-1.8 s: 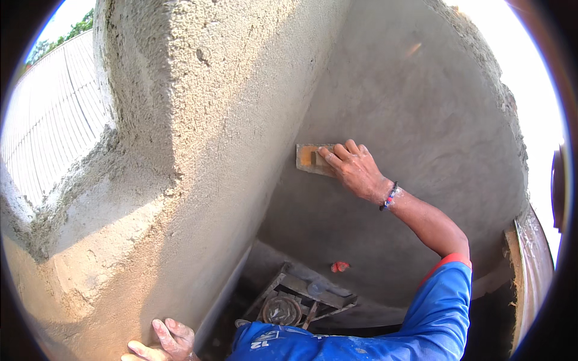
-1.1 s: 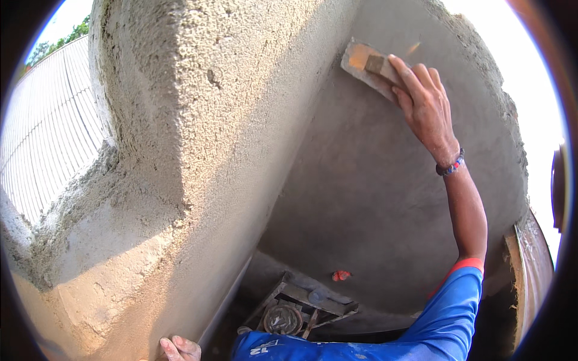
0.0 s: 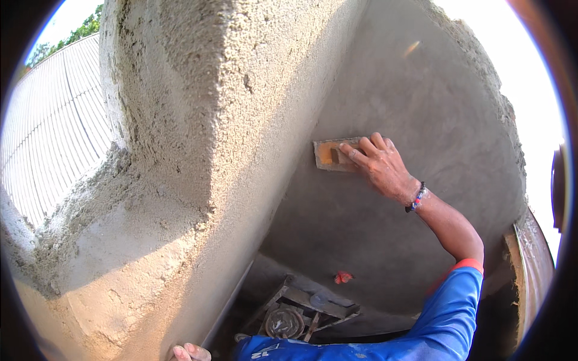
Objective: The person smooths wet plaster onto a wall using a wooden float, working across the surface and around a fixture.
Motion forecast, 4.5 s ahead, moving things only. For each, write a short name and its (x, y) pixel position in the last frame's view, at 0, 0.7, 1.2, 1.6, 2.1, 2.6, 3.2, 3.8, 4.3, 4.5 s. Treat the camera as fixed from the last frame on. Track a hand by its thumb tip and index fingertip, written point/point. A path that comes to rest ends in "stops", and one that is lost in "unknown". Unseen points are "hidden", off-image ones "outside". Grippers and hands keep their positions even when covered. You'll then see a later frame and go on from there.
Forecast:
orange plastering float with wooden handle: (344, 154) (330, 192) (387, 79) (422, 20) (385, 79) (357, 122) (393, 101) (347, 159) (337, 140) (326, 186)
left hand: (184, 344)/(167, 341) (181, 342)/(165, 339) (181, 340)/(164, 337) (179, 337)/(164, 334) (181, 335)/(165, 332) (181, 333)/(165, 334) (179, 335)/(163, 335) (184, 332)/(166, 330) (178, 338)/(159, 335) (179, 337)/(161, 333)
right hand: (371, 153)/(352, 135) (351, 191)/(334, 176) (406, 97)/(401, 71) (436, 40)/(435, 11) (405, 89)/(398, 62) (378, 125)/(369, 100) (416, 112)/(414, 86) (371, 160)/(355, 143) (357, 154)/(345, 137) (347, 192)/(337, 173)

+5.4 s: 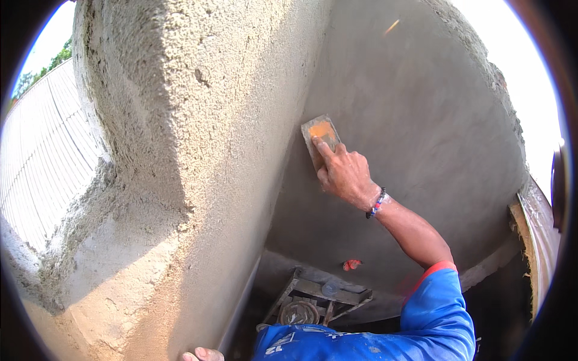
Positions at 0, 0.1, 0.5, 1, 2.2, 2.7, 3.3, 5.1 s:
orange plastering float with wooden handle: (326, 148) (352, 96) (344, 65) (354, 66) (359, 92) (327, 130) (356, 4) (371, 14)
right hand: (330, 162)/(321, 129) (352, 113)/(347, 76) (330, 76)/(337, 43) (351, 75)/(352, 41) (360, 100)/(352, 67) (324, 142)/(321, 109) outside (371, 5)/outside

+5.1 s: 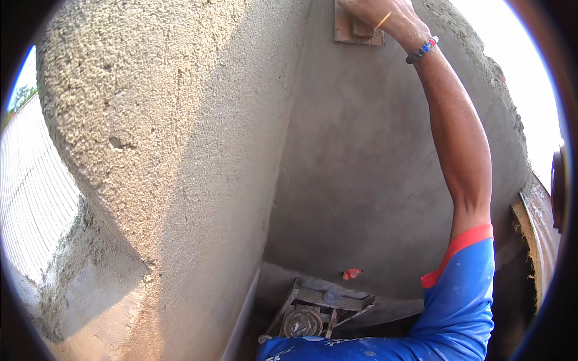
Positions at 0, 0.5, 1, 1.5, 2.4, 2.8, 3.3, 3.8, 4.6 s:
orange plastering float with wooden handle: (359, 14) (336, 154) (342, 194) (354, 145) (482, 138) (460, 127) (453, 170) (471, 184) (463, 146)
right hand: (357, 3)/outside (339, 170)/(326, 140) (347, 200)/(335, 176) (363, 153)/(354, 122) (476, 139)/(484, 117) (458, 146)/(461, 121) (452, 184)/(457, 162) (469, 187)/(482, 168) (462, 149)/(471, 124)

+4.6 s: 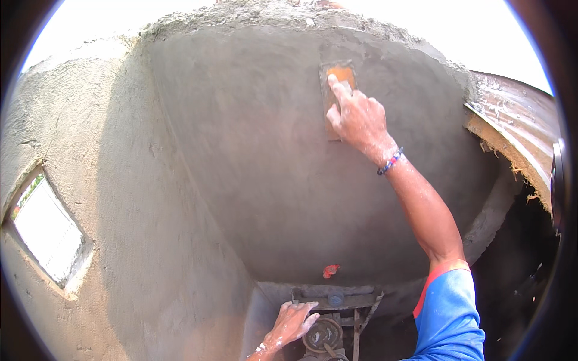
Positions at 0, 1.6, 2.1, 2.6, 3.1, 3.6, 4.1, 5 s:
orange plastering float with wooden handle: (340, 101) (326, 325) (248, 183) (226, 178) (243, 179) (221, 170) (208, 146) (208, 131)
left hand: (314, 317)/(312, 305) (319, 333)/(321, 322) (253, 185)/(235, 172) (230, 175)/(217, 162) (247, 176)/(235, 160) (227, 164)/(212, 149) (215, 147)/(205, 128) (213, 128)/(205, 109)
right hand: (340, 105)/(337, 74) (329, 330)/(319, 325) (353, 331)/(349, 332) (371, 334)/(368, 335) (358, 326)/(356, 326) (354, 336)/(355, 334) (351, 330)/(351, 326) (343, 323)/(344, 315)

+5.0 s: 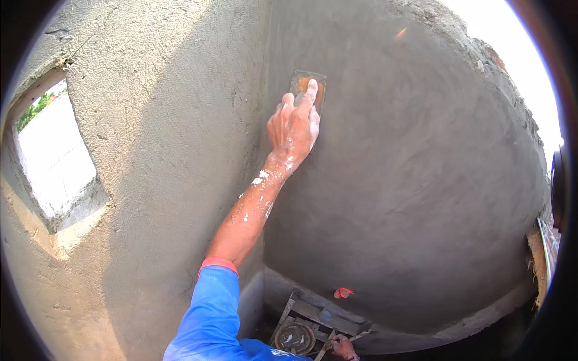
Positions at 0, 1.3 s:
orange plastering float with wooden handle: (304, 106) (279, 137)
left hand: (313, 106)/(312, 80) (288, 135)/(280, 113)

